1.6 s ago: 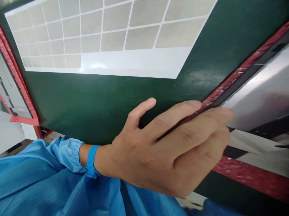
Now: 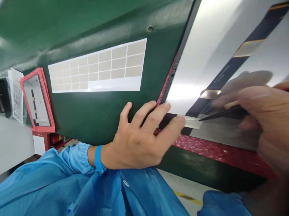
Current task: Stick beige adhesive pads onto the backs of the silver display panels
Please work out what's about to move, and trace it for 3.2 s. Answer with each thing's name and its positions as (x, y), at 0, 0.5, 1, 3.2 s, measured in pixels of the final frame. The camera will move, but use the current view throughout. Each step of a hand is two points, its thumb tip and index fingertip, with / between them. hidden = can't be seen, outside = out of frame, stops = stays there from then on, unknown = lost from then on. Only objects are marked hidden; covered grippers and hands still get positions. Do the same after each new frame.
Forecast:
black tweezers: hidden hidden outside (109, 71)
silver display panel on red bubble wrap: (235, 66) (271, 47) (239, 62) (239, 62)
beige adhesive pad: (191, 123) (180, 117) (175, 116) hidden
left hand: (167, 133)/(179, 119) (190, 148)/(199, 115) (181, 149)/(191, 117) (85, 93)/(88, 83)

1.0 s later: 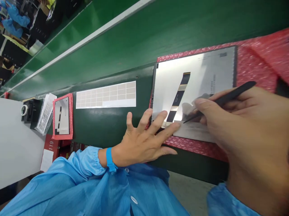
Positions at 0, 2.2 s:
black tweezers: (221, 101) (121, 94)
left hand: (178, 152)/(178, 125) (103, 108)/(106, 102)
right hand: (196, 102)/(204, 100) (111, 97)/(123, 92)

